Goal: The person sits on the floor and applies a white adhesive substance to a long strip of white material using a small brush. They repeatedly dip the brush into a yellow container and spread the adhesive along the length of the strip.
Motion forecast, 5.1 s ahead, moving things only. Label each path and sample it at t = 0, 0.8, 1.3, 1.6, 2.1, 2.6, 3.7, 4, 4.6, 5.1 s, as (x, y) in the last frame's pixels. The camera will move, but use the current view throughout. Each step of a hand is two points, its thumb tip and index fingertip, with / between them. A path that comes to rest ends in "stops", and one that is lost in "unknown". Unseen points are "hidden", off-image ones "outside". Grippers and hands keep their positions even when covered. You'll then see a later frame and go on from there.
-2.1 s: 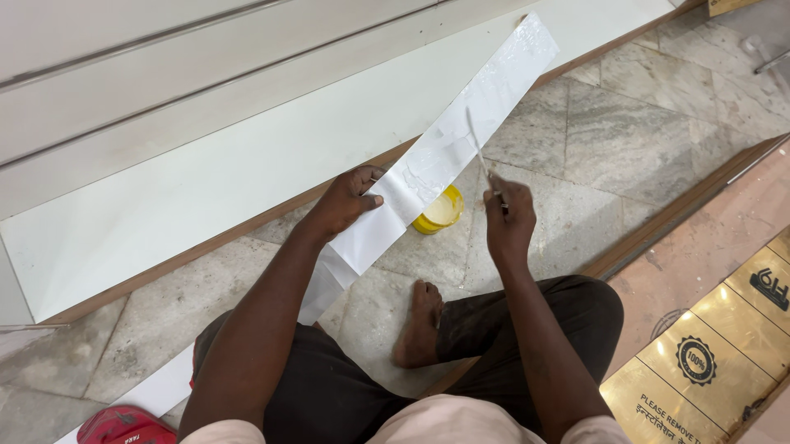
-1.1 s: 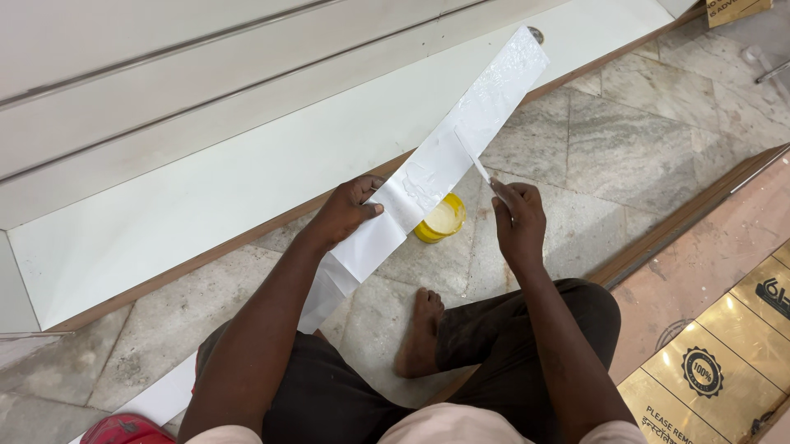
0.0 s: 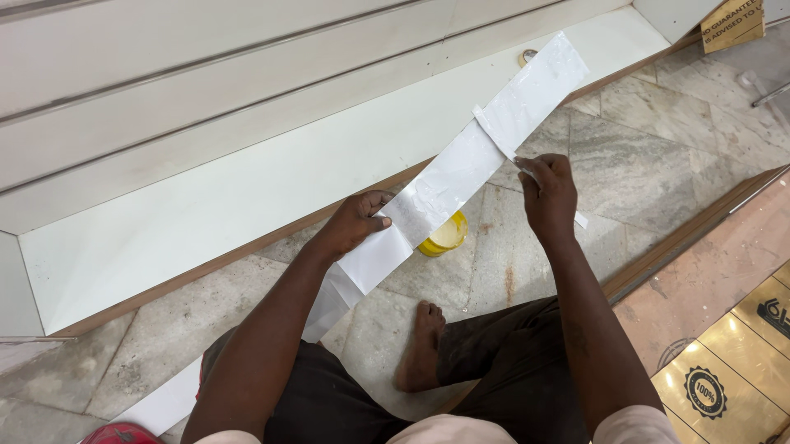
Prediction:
thin gold and white applicator stick: (527, 170) (509, 183) (507, 191) (469, 216) (495, 208) (485, 229) (493, 250) (493, 239) (520, 209) (472, 236)
left hand: (390, 224)/(399, 205) (390, 221)/(397, 202) (391, 219)/(396, 200) (390, 218)/(398, 201) (390, 218)/(395, 196) (389, 215)/(391, 186) stops
right hand: (520, 174)/(516, 163) (508, 192)/(504, 180) (500, 201)/(497, 187) (474, 224)/(469, 209) (487, 213)/(481, 200) (489, 230)/(488, 217) (487, 265)/(501, 251) (492, 248)/(490, 229) (515, 214)/(510, 198) (470, 241)/(463, 225)

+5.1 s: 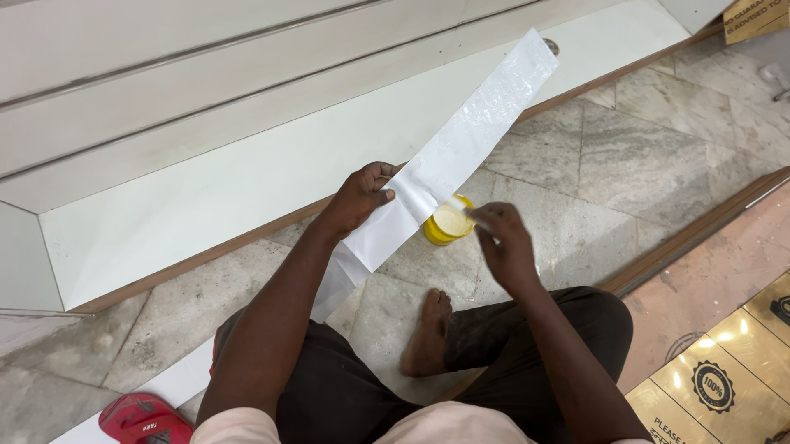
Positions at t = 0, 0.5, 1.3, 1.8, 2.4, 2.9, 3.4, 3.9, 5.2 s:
long white laminate strip: (432, 174) (434, 172) (434, 174) (451, 176) (470, 181) (475, 183) (467, 181) (442, 192) (398, 174)
thin gold and white applicator stick: (481, 222) (492, 190) (475, 206) (482, 222) (434, 245) hidden hidden hidden (475, 232)
left hand: (394, 195)/(399, 176) (394, 197)/(400, 176) (394, 194)/(395, 168) (409, 190)/(407, 150) (406, 200)/(406, 154) (406, 201)/(392, 177) (377, 222)/(365, 197) (253, 301)/(247, 287) (393, 242)/(343, 166)
right hand: (479, 227)/(472, 211) (489, 205)/(482, 187) (471, 211)/(469, 196) (488, 209)/(471, 188) (510, 201)/(468, 158) (515, 201)/(486, 145) (538, 180)/(505, 126) (561, 158)/(535, 116) (476, 213)/(469, 209)

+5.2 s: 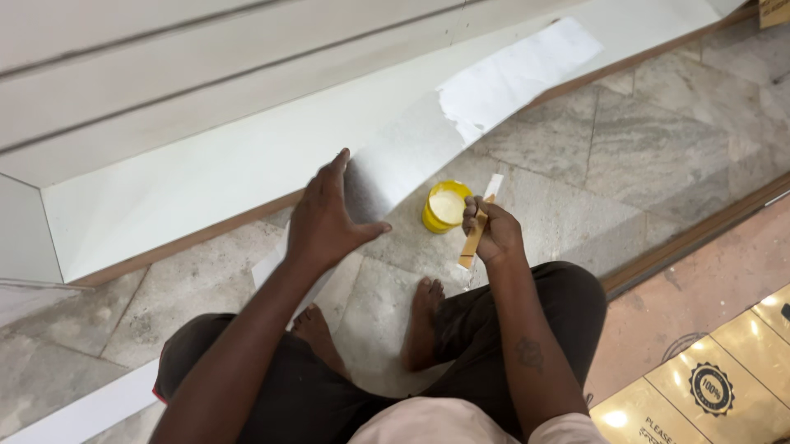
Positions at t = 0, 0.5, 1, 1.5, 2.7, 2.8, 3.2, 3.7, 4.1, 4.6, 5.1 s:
long white laminate strip: (397, 160) (416, 176) (428, 173) (416, 178) (416, 171) (419, 170) (434, 177) (433, 176) (431, 172) (433, 184) (419, 221)
thin gold and white applicator stick: (480, 222) (507, 214) (494, 213) (486, 234) (505, 236) (514, 231) (514, 210) (522, 206) (528, 219) (550, 177) (522, 197)
left hand: (389, 233)/(340, 150) (416, 236)/(372, 159) (418, 235)/(377, 162) (415, 235)/(373, 168) (413, 230)/(374, 165) (415, 228)/(376, 164) (427, 234)/(393, 168) (427, 232)/(392, 168) (427, 229)/(390, 165) (428, 240)/(397, 179) (412, 260)/(393, 210)
right hand: (483, 202)/(476, 197) (500, 211)/(499, 212) (464, 200)/(469, 190) (483, 234)/(479, 235) (511, 237)/(495, 237) (520, 230)/(503, 231) (507, 203)/(505, 210) (515, 210)/(514, 196) (513, 221)/(504, 202) (560, 189)/(555, 185) (526, 198)/(522, 192)

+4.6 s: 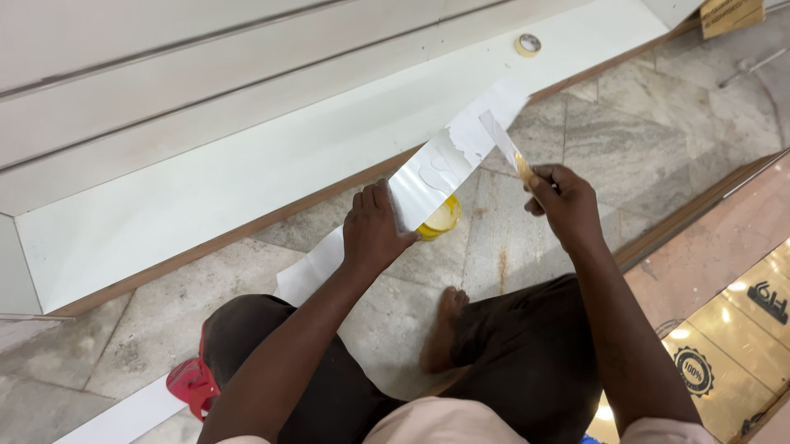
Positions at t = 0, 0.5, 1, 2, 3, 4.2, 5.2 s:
long white laminate strip: (417, 185) (404, 223) (396, 229) (396, 224) (398, 225) (399, 224) (393, 227)
thin gold and white applicator stick: (523, 169) (499, 191) (462, 213) (451, 227) (458, 215) (465, 233) (436, 248)
left hand: (417, 239)/(383, 183) (401, 262)/(379, 215) (387, 268)/(365, 219) (394, 263)/(367, 207) stops
right hand: (534, 179)/(529, 176) (503, 191)/(498, 186) (466, 223)/(464, 213) (446, 231)/(440, 219) (457, 223)/(457, 208) (466, 240)/(464, 224) (434, 257)/(432, 240)

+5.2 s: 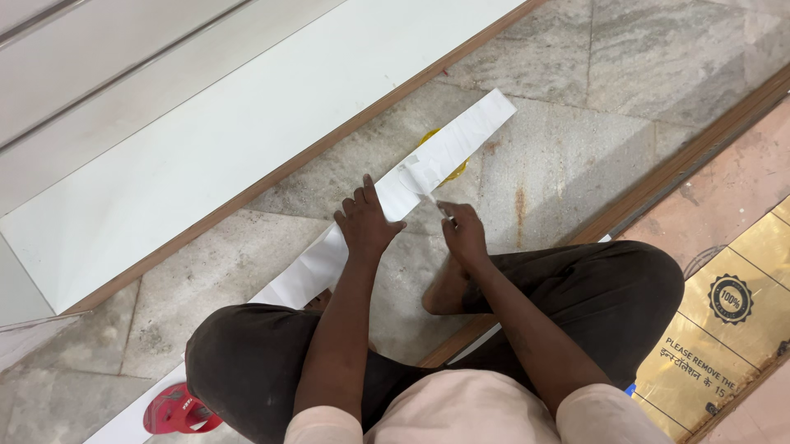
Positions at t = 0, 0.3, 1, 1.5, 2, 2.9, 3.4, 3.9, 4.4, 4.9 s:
long white laminate strip: (397, 194) (399, 192) (396, 193) (396, 191) (395, 192) (397, 187) (398, 186) (389, 197) (354, 224) (332, 245)
thin gold and white applicator stick: (446, 212) (464, 202) (456, 190) (461, 192) (454, 190) (441, 194) (440, 214) (438, 208) stops
left hand: (404, 227)/(363, 177) (405, 227)/(365, 178) (403, 228)/(363, 177) (403, 229)/(359, 173) (404, 226)/(360, 171) (404, 222)/(362, 169) (405, 221)/(363, 170) (393, 241)/(352, 185) (291, 275)/(286, 249) (129, 367)/(105, 374)
right hand: (445, 222)/(441, 203) (462, 207)/(455, 192) (462, 197)/(444, 184) (462, 199)/(455, 184) (457, 195)/(443, 181) (434, 203)/(445, 193) (414, 207)/(430, 209) (412, 203)/(428, 202) (413, 199)/(424, 196) (414, 198)/(426, 191)

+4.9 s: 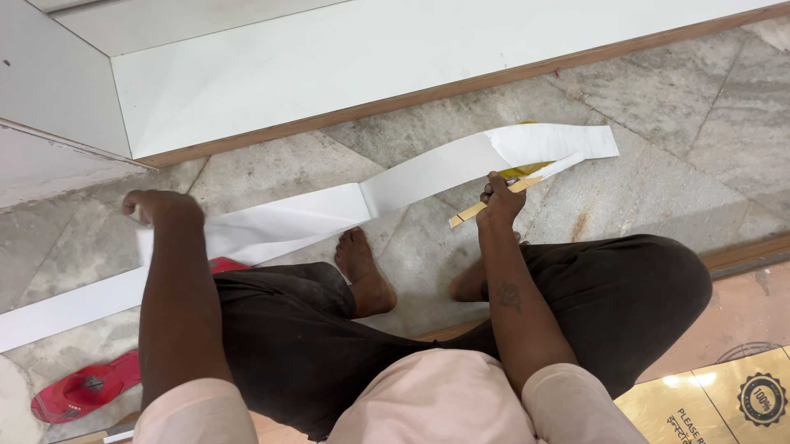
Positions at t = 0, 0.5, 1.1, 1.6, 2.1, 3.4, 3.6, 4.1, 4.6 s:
long white laminate strip: (395, 187) (434, 163) (462, 157) (475, 133) (481, 136) (472, 137) stops
thin gold and white applicator stick: (513, 189) (527, 179) (520, 230) (565, 210) (561, 174) (536, 212) (532, 210) (534, 214) (541, 210)
left hand: (190, 220)/(170, 218) (421, 210)/(410, 146) (438, 191)/(433, 134) (447, 176)/(440, 117) (458, 179)/(451, 112) (448, 180)/(441, 118) (447, 180)/(440, 119) (447, 181)/(440, 121) (444, 178)/(436, 125)
right hand: (490, 174)/(504, 172) (499, 164)/(513, 162) (516, 220)/(520, 221) (558, 206)/(556, 199) (548, 170)/(548, 171) (538, 207)/(531, 205) (538, 203)/(529, 199) (538, 199)/(529, 196) (546, 199)/(535, 193)

